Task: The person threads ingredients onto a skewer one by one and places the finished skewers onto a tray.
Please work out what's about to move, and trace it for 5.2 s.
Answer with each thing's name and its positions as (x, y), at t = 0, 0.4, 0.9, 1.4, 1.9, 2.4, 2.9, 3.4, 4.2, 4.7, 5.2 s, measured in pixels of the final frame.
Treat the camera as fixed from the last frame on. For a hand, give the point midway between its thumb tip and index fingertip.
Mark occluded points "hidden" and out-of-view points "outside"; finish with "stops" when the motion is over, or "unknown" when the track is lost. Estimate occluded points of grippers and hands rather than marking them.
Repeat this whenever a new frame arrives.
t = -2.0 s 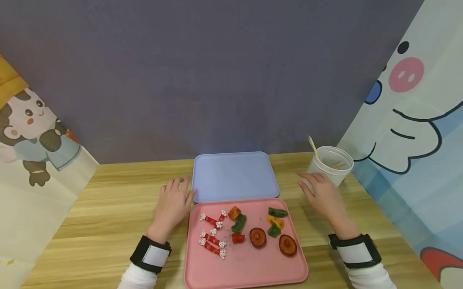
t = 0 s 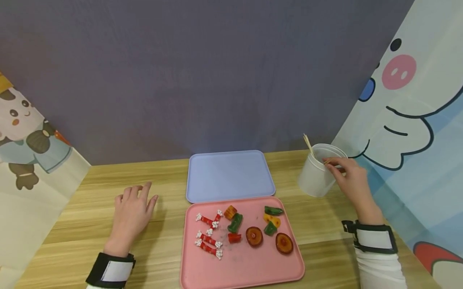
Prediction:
thin bamboo skewer: hidden hidden (330, 165) (342, 162) (369, 161) (352, 163) (317, 161) (277, 166) (256, 172) (249, 166) (243, 168)
left hand: (153, 192) (153, 192) (156, 191) (169, 183) (183, 176) (200, 167) (223, 165) (244, 171) (252, 179) stops
right hand: (330, 164) (333, 164) (341, 162) (362, 153) (405, 152) (380, 153) (333, 154) (294, 156) (270, 161) (271, 161) (272, 176)

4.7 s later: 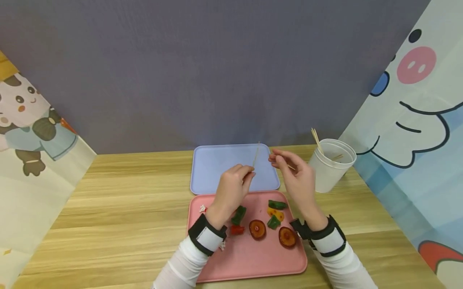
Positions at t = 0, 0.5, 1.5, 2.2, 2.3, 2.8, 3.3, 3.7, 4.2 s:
thin bamboo skewer: (255, 161) (248, 162) (251, 166) (259, 163) (261, 163) (275, 165) (287, 168) (291, 168) (293, 168)
left hand: (257, 173) (259, 172) (266, 175) (272, 182) (275, 187) (289, 212) (291, 234) (289, 242) (287, 243)
right hand: (277, 156) (277, 171) (276, 191) (288, 186) (290, 186) (304, 187) (316, 188) (320, 188) (322, 188)

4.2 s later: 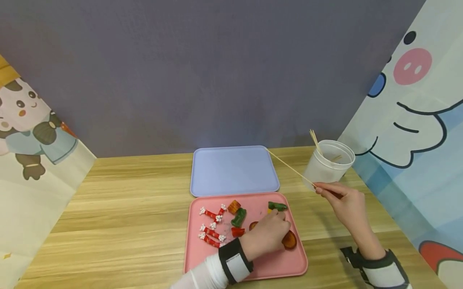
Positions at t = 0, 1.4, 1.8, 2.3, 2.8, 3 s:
thin bamboo skewer: (292, 169) (281, 165) (273, 164) (263, 163) (257, 162) (255, 161)
brown shiitake mushroom cap: (289, 239) (270, 212) (251, 196) (231, 179) (221, 166) (216, 161)
left hand: (288, 244) (274, 217) (255, 198) (235, 181) (221, 167) (216, 161)
right hand: (321, 188) (310, 182) (303, 179) (294, 176) (288, 174) (286, 173)

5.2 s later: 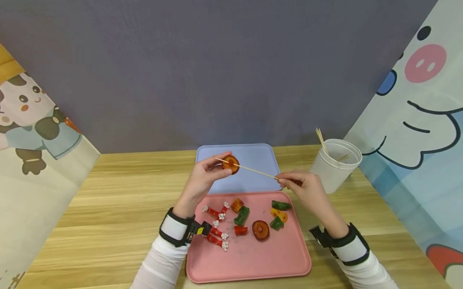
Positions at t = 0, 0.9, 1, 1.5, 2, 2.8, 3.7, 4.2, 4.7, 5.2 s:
thin bamboo skewer: (250, 169) (247, 171) (246, 172) (245, 173) (243, 174) (242, 176) (246, 175) (262, 171) (277, 172) (287, 172)
brown shiitake mushroom cap: (231, 165) (239, 169) (242, 172) (247, 175) (252, 179) (259, 184) (263, 183) (279, 181) (293, 181) (303, 181)
left hand: (232, 162) (242, 168) (245, 170) (251, 174) (255, 177) (263, 183) (263, 184) (272, 201) (284, 215) (286, 222)
right hand: (282, 180) (277, 184) (276, 185) (275, 186) (274, 188) (273, 190) (278, 188) (295, 186) (310, 188) (320, 188)

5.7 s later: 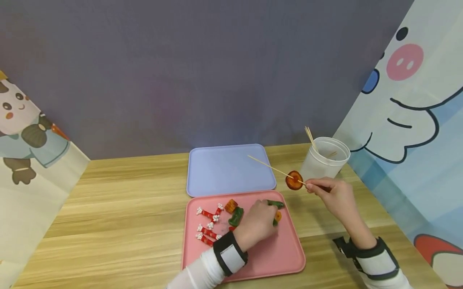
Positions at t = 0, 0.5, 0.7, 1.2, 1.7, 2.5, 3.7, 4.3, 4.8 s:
thin bamboo skewer: (279, 171) (280, 171) (279, 171) (279, 171) (272, 167) (265, 160) (250, 161) (247, 163) (247, 164)
brown shiitake mushroom cap: (294, 180) (295, 180) (294, 180) (293, 180) (287, 175) (281, 169) (268, 169) stops
small green pepper piece: (275, 222) (276, 223) (276, 223) (276, 223) (270, 211) (248, 183) (212, 151) stops
left hand: (276, 226) (278, 223) (278, 222) (278, 223) (272, 215) (253, 183) (212, 150) stops
right hand: (311, 185) (311, 185) (311, 185) (310, 185) (303, 181) (297, 174) (284, 174) stops

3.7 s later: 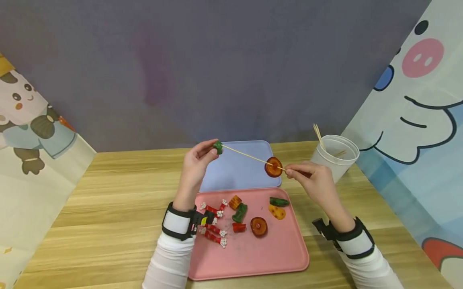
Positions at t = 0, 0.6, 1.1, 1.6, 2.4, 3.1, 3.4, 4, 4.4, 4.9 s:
thin bamboo skewer: (255, 158) (253, 160) (253, 161) (253, 163) (252, 164) (251, 165) (251, 165) (250, 168) (252, 165) (271, 164)
brown shiitake mushroom cap: (273, 167) (271, 168) (271, 169) (271, 171) (269, 172) (269, 173) (269, 173) (266, 176) (269, 173) (289, 173)
small green pepper piece: (218, 148) (216, 146) (218, 146) (227, 152) (239, 156) (247, 159) (249, 161) (255, 167) (258, 167) (276, 166)
left hand: (218, 146) (215, 144) (217, 145) (225, 151) (238, 156) (246, 159) (249, 160) (255, 166) (256, 165) (271, 185)
right hand: (290, 172) (288, 173) (288, 174) (287, 175) (285, 176) (285, 177) (286, 177) (283, 179) (286, 178) (306, 179)

